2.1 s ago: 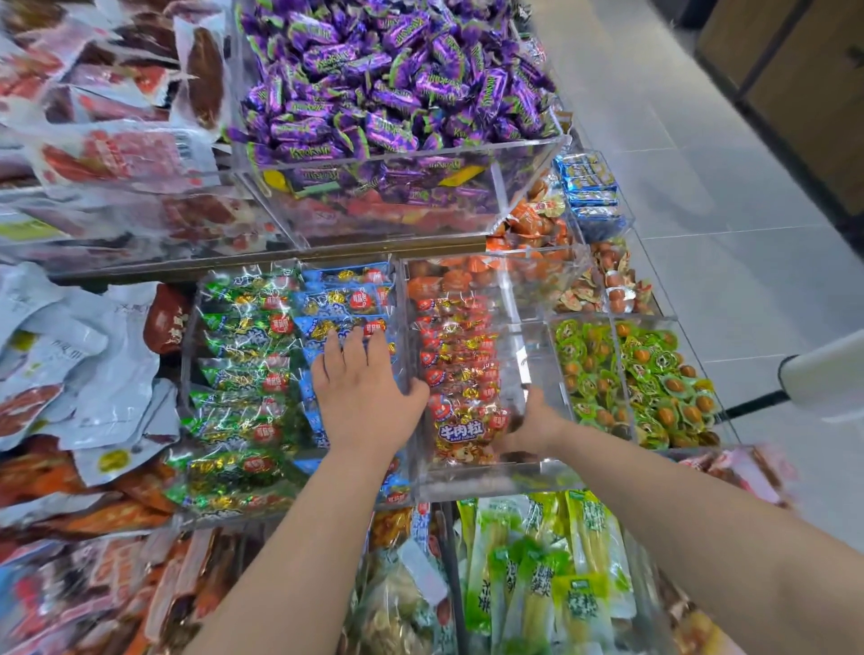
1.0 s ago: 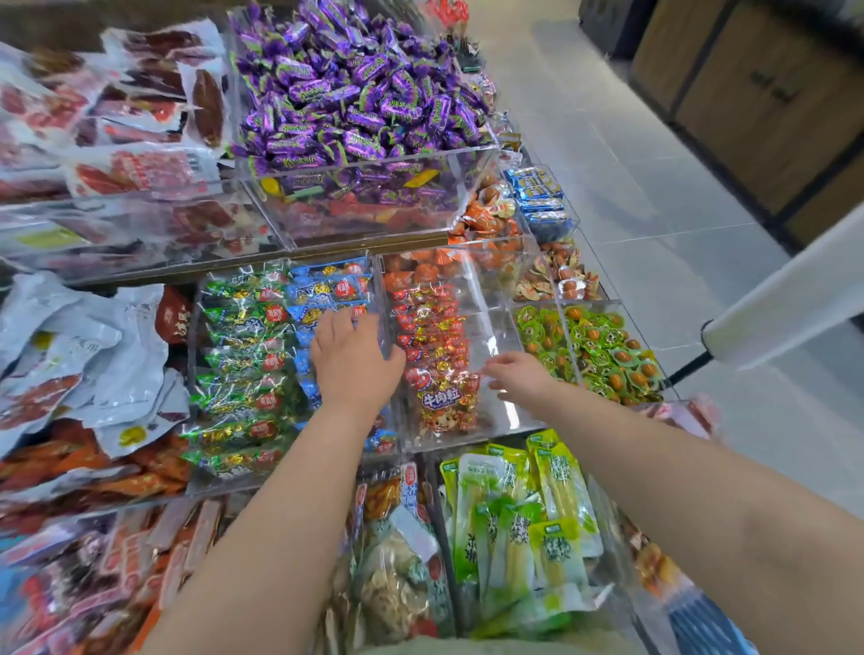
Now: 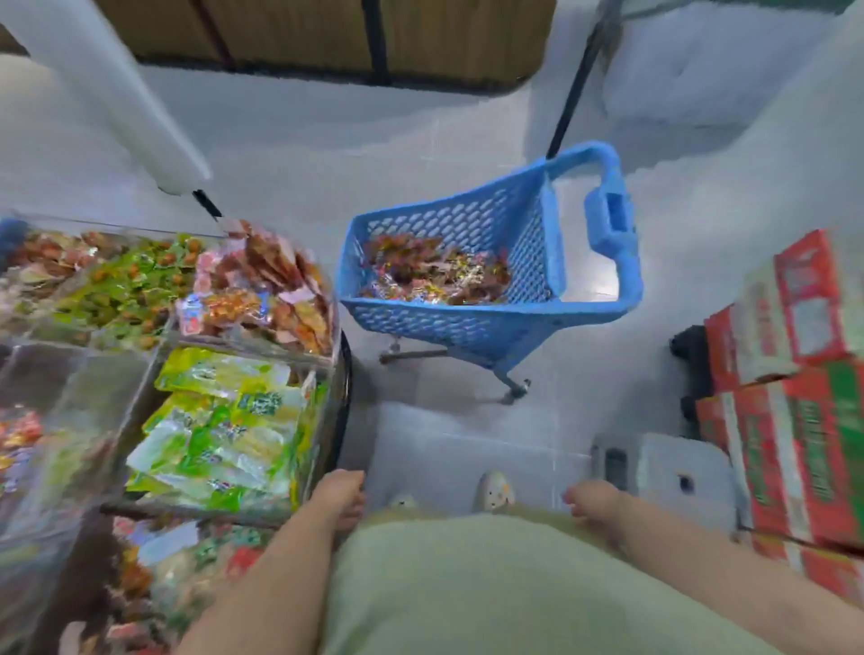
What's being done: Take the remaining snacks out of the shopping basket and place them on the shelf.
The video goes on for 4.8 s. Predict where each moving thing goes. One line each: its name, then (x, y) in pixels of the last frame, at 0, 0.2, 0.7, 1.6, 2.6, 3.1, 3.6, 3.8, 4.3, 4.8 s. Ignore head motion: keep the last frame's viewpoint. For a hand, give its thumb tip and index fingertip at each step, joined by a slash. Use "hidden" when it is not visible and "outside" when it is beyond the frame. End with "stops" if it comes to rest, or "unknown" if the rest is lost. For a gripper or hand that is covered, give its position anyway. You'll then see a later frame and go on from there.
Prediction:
red beef snack packet: hidden hidden hidden (473, 282) (453, 258) (390, 276) (387, 279) hidden hidden hidden
red beef snack packet: hidden hidden (429, 302) (429, 302) (432, 303) (433, 304) (432, 257) (401, 250) (367, 249) (354, 240)
red beef snack packet: hidden hidden hidden hidden hidden hidden hidden hidden (416, 278) (411, 256)
left hand: (360, 489)/(363, 496) (416, 451)/(417, 464) (394, 350)/(398, 355) (364, 271)/(369, 276) (442, 244)/(440, 259) (394, 264)/(389, 262) (395, 266)/(392, 264) (373, 223)/(395, 243) (373, 242)/(360, 243) (360, 230)/(346, 232)
right hand: (569, 503)/(565, 510) (591, 475)/(593, 473) (551, 386)/(552, 381) (478, 290)/(477, 286) (472, 253)/(481, 239) (434, 303)/(441, 289) (439, 257)/(441, 253) (411, 248)/(415, 246) (416, 254)/(420, 266) (418, 256)/(422, 257)

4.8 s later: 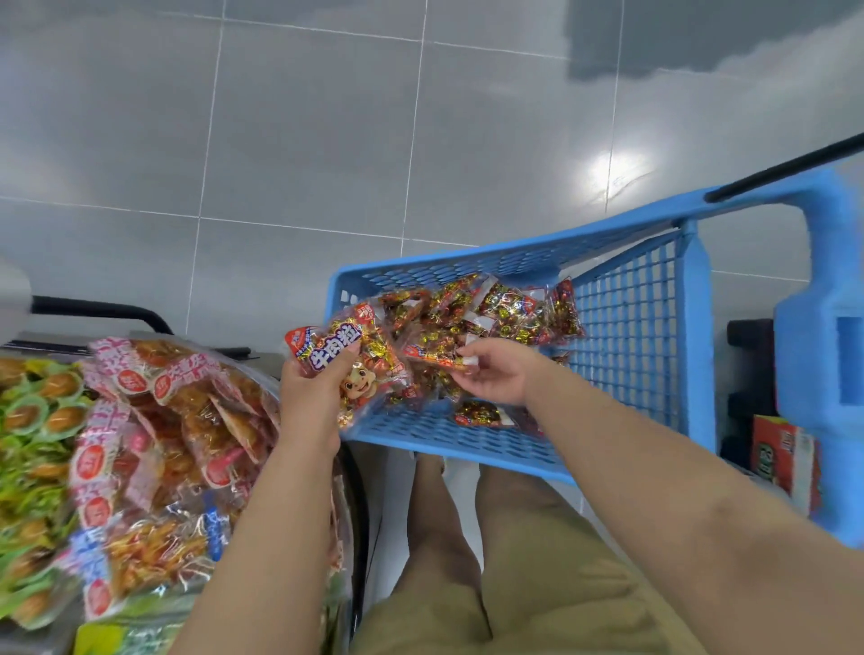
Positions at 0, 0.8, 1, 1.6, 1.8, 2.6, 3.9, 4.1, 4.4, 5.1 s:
red beef snack packet: (347, 362) outside outside outside outside hidden hidden hidden hidden hidden
red beef snack packet: (440, 352) (316, 395) outside outside outside outside outside outside outside hidden
left hand: (355, 342)/(330, 339) outside/(132, 600) outside outside outside unknown
right hand: (454, 357)/(458, 350) (303, 457)/(300, 410) outside outside outside outside outside outside outside outside

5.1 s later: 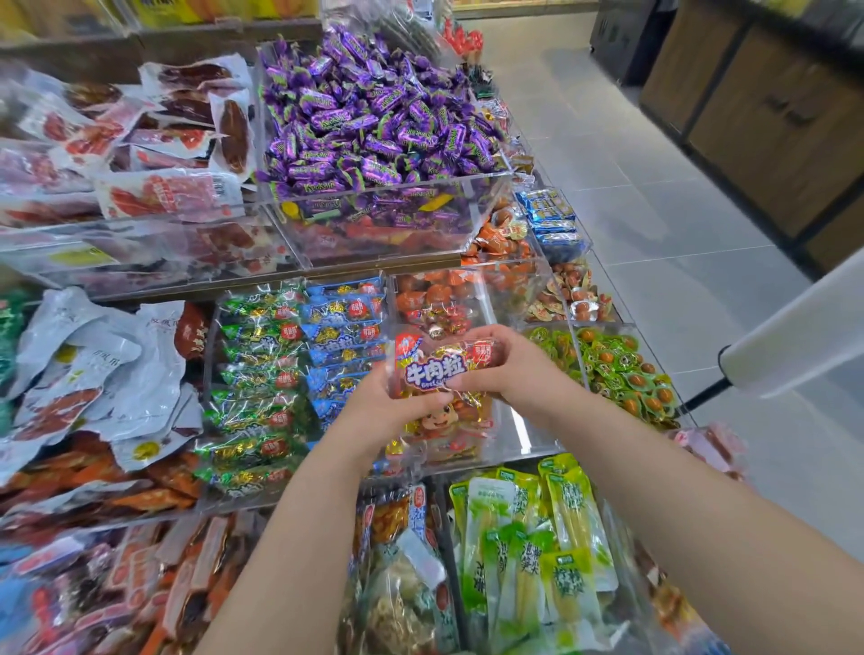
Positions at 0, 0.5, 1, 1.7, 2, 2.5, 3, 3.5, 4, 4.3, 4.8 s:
red beef snack packet: hidden hidden (375, 385) (363, 381) (364, 380) (363, 372) (366, 373) (356, 368) (393, 384) (494, 443) outside
red beef snack packet: (443, 384) (432, 394) (450, 431) (444, 434) (453, 433) (442, 429) (458, 434) (458, 434) (458, 434) hidden hidden
left hand: (451, 397)/(430, 364) (451, 415)/(412, 357) (375, 358)/(363, 347) (363, 355)/(351, 347) (363, 350)/(350, 345) (363, 347)/(350, 341) (368, 350)/(353, 345) (359, 344)/(344, 335) (373, 352)/(362, 350) (471, 429)/(484, 412) outside
right hand: (442, 387)/(454, 342) (445, 403)/(450, 396) (461, 437)/(463, 416) (447, 454)/(450, 426) (460, 459)/(494, 380) (440, 418)/(465, 382) (491, 340)/(484, 362) (482, 319)/(476, 335) (490, 323)/(481, 328) (534, 436)/(516, 455) outside

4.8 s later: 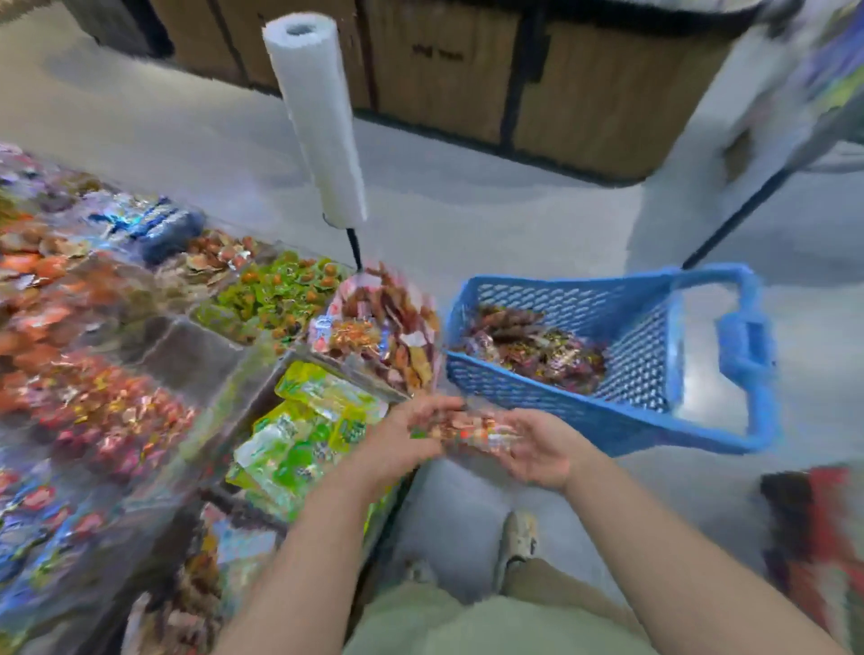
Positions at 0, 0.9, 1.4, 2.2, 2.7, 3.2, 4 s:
red beef snack packet: (468, 428) (536, 334) (516, 325) (528, 314) hidden hidden hidden
red beef snack packet: hidden hidden (584, 394) (565, 321) (521, 326) (516, 334) (518, 335)
red beef snack packet: hidden hidden hidden hidden (584, 384) (582, 389) (612, 310)
left hand: (444, 456)/(460, 405) (538, 336)/(531, 323) (520, 323)/(513, 318) (537, 299)/(544, 310) (532, 318)/(514, 315) (526, 328)/(509, 323) (526, 327)/(513, 321)
right hand: (489, 421)/(467, 415) (636, 376)/(635, 368) (602, 400)/(590, 398) (585, 316)/(580, 319) (584, 369)/(595, 398) (586, 371)/(587, 397) (607, 324)/(609, 304)

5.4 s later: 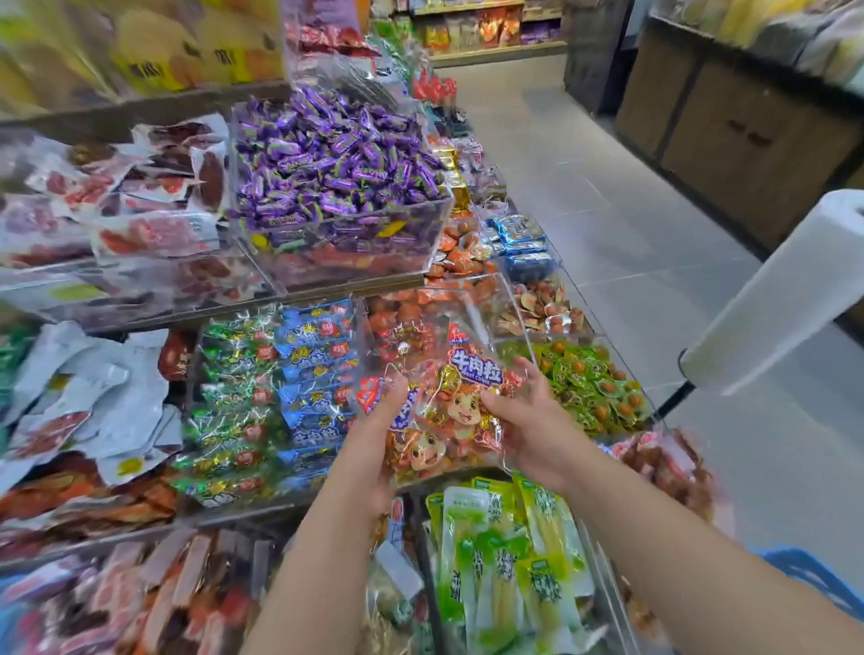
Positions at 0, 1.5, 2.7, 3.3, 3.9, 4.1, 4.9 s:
red beef snack packet: hidden (335, 328) (399, 327) (404, 336) (406, 343) (403, 340) (415, 352)
red beef snack packet: (404, 425) (394, 367) (401, 318) stops
red beef snack packet: (470, 393) (396, 297) stops
left hand: (413, 381)/(416, 393) (368, 312)/(351, 329) (401, 329)/(376, 321) (375, 365)/(332, 331) (371, 371)/(333, 333) (371, 371)/(333, 333) (480, 407)/(483, 398)
right hand: (474, 401)/(500, 355) (393, 368)/(400, 345) (433, 314)/(438, 301) (404, 354)/(435, 329) (396, 365)/(443, 306) (388, 359)/(431, 307) (537, 390)/(534, 381)

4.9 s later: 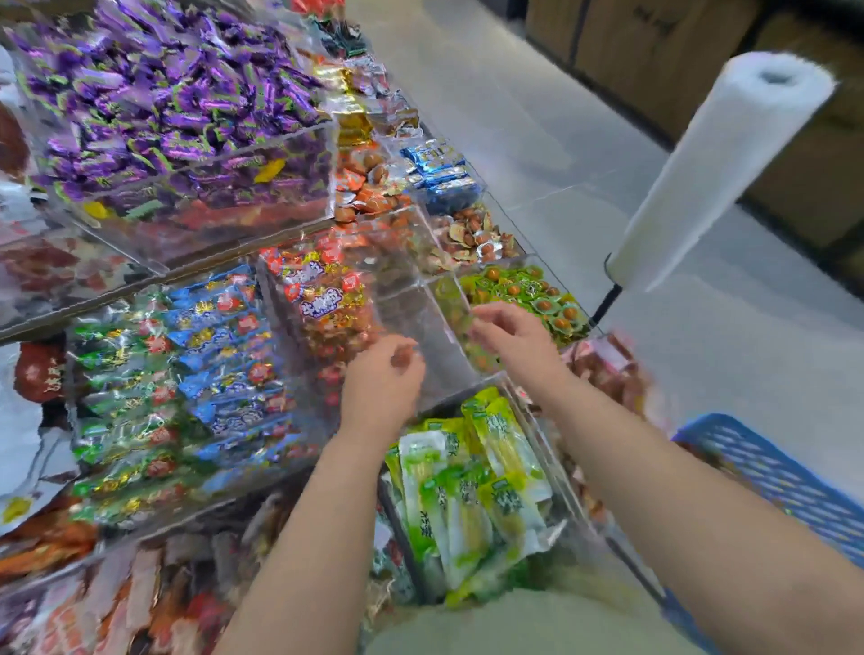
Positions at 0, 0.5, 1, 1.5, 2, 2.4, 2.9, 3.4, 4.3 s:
red beef snack packet: hidden hidden outside (761, 646) (750, 652) (836, 608) (728, 537) (722, 525) hidden
red beef snack packet: hidden hidden hidden (756, 595) (756, 595) (747, 593) (736, 591) (809, 570) (718, 516)
red beef snack packet: hidden hidden hidden (809, 599) (809, 599) (809, 599) (809, 599) (809, 599) (762, 586)
left hand: (415, 355)/(417, 346) (650, 510)/(661, 523) (734, 557)/(739, 566) (698, 542)/(701, 548) (682, 535)/(687, 543) (791, 565)/(774, 578) (740, 526)/(722, 522) (735, 507)/(717, 508) (729, 511)/(707, 494)
right hand: (472, 326)/(467, 317) (740, 574)/(740, 572) outside (773, 654)/outside (754, 654)/outside (838, 600)/(845, 601) (740, 618)/(738, 593) (825, 585)/(813, 587) (782, 562)/(789, 576)

